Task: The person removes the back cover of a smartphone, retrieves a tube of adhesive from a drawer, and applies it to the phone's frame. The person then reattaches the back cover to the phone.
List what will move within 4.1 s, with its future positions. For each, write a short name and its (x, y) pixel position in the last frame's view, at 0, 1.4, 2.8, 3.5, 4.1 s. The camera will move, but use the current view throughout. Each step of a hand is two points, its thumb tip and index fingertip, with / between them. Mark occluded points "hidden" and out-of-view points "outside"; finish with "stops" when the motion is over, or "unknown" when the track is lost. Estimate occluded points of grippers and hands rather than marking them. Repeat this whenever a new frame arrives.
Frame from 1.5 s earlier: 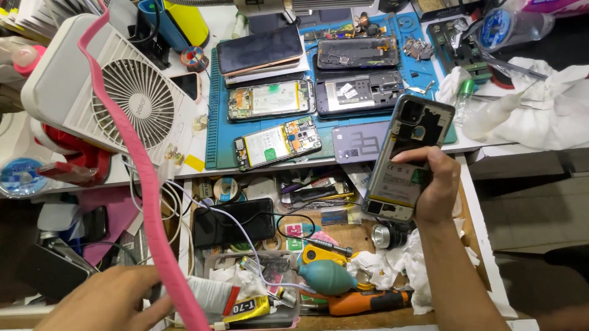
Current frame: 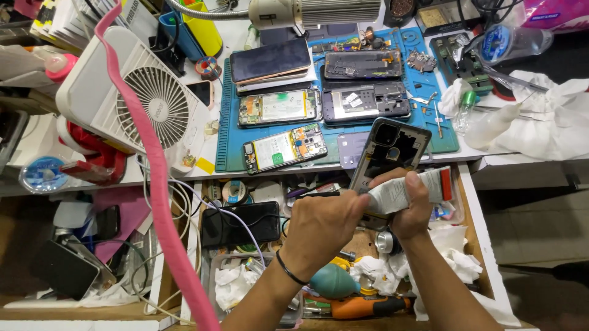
smartphone with exposed battery: (387, 167) (385, 178) (345, 192) (340, 196) (339, 197)
silver adhesive tube with red end: (407, 191) (411, 193) (235, 189) (319, 179) (319, 180)
left hand: (365, 202)/(347, 219) (247, 134)/(249, 139) (264, 175)/(266, 159) (337, 163)/(336, 147) (337, 160)/(337, 144)
right hand: (410, 178)/(370, 185) (417, 173)/(381, 193) (344, 200)/(373, 139) (340, 208)/(360, 145) (340, 209)/(360, 145)

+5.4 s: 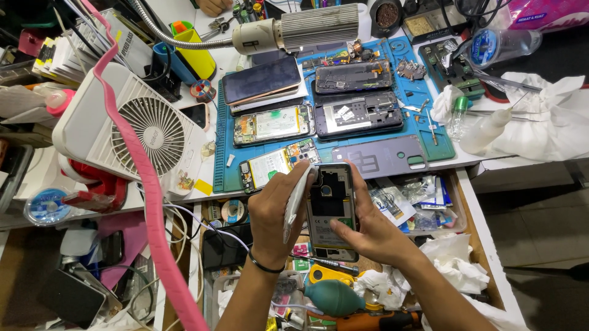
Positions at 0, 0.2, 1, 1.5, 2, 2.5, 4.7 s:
smartphone with exposed battery: (332, 212) (332, 213) (330, 213) (330, 213) (329, 213) (331, 211) (333, 226)
silver adhesive tube with red end: (298, 198) (296, 199) (288, 198) (283, 199) (280, 199) (281, 200) hidden
left hand: (310, 176)/(310, 163) (308, 176)/(307, 163) (298, 178)/(299, 164) (292, 177)/(294, 164) (289, 176)/(292, 163) (293, 180)/(293, 166) unknown
right hand: (337, 223)/(351, 157) (337, 223)/(351, 157) (338, 224)/(352, 158) (338, 224)/(352, 159) (339, 224)/(354, 158) (341, 222)/(357, 157) (336, 237)/(345, 165)

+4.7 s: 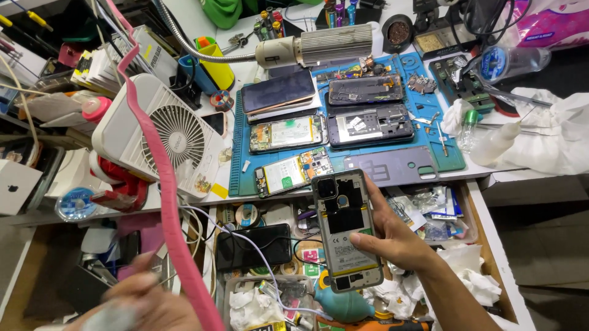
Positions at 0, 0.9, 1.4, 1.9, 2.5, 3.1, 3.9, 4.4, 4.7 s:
smartphone with exposed battery: (347, 230) (350, 219) (351, 220) (351, 222) (352, 221) (350, 223) (352, 221) stops
right hand: (350, 240)/(360, 172) (354, 227)/(366, 170) (354, 229)/(367, 170) (355, 229)/(367, 171) (356, 228)/(367, 171) (355, 229)/(365, 173) (357, 228)/(367, 170) stops

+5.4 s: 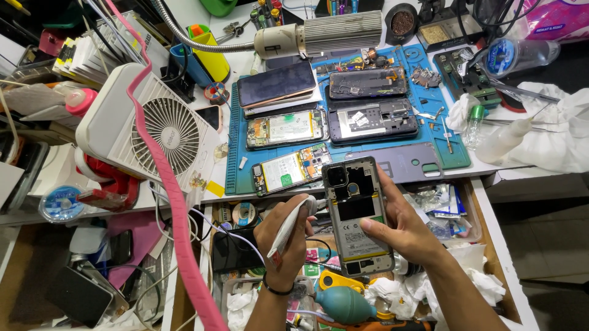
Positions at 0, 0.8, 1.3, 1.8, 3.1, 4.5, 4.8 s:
smartphone with exposed battery: (358, 216) (361, 211) (363, 208) (367, 206) (378, 194) (383, 191) (386, 187)
silver adhesive tube with red end: (289, 225) (295, 227) (299, 226) (306, 227) (318, 234) stops
left hand: (305, 212)/(306, 198) (312, 212)/(312, 199) (316, 214)/(317, 200) (322, 216)/(322, 202) (335, 222)/(336, 208) stops
right hand: (362, 224)/(372, 163) (366, 221)/(377, 160) (368, 218)/(381, 158) (372, 213)/(386, 156) (382, 201)/(406, 150) (387, 196)/(414, 146) (391, 192)/(421, 145)

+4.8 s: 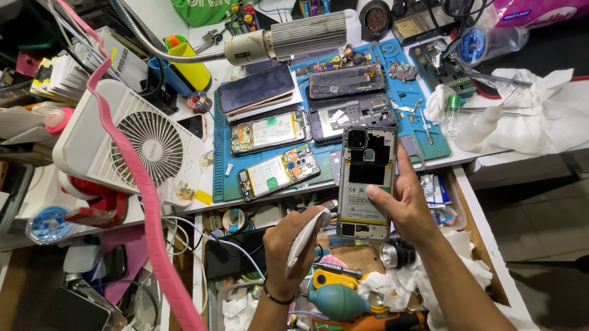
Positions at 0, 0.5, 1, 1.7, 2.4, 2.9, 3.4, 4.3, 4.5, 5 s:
smartphone with exposed battery: (366, 184) (363, 188) (370, 180) (374, 178) (375, 177) (375, 177) (376, 177) (380, 175) stops
left hand: (321, 224)/(321, 209) (319, 224)/(319, 209) (322, 225)/(323, 211) (323, 226)/(326, 213) (325, 226)/(327, 214) (327, 226)/(327, 214) (326, 227)/(328, 215) stops
right hand: (370, 188)/(398, 140) (366, 193)/(392, 143) (374, 186)/(404, 136) (377, 183)/(406, 133) (378, 182)/(407, 131) (378, 183)/(408, 133) (379, 182)/(407, 132) (382, 180)/(412, 131) stops

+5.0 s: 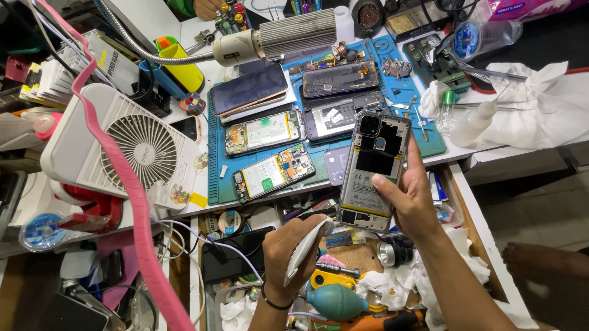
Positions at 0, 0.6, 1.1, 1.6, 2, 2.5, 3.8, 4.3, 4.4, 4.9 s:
smartphone with exposed battery: (374, 172) (373, 173) (371, 174) (368, 175) (367, 176) (364, 178) (355, 184) (363, 179) (371, 177) (349, 194)
silver adhesive tube with red end: (306, 246) (314, 250) (321, 253) (329, 256) (334, 257) (341, 259) (292, 249) (201, 293) (181, 303) outside
left hand: (322, 230)/(325, 218) (326, 232)/(333, 221) (334, 234)/(340, 222) (340, 237)/(348, 225) (345, 239)/(354, 226) (352, 239)/(358, 228) (307, 242)/(323, 231) unknown
right hand: (376, 177)/(406, 127) (376, 177)/(406, 128) (373, 178)/(405, 130) (370, 180)/(402, 132) (367, 180)/(402, 132) (365, 182)/(399, 133) (355, 189)/(387, 141) (367, 182)/(376, 150) (375, 179)/(377, 151) (385, 180)/(338, 160)

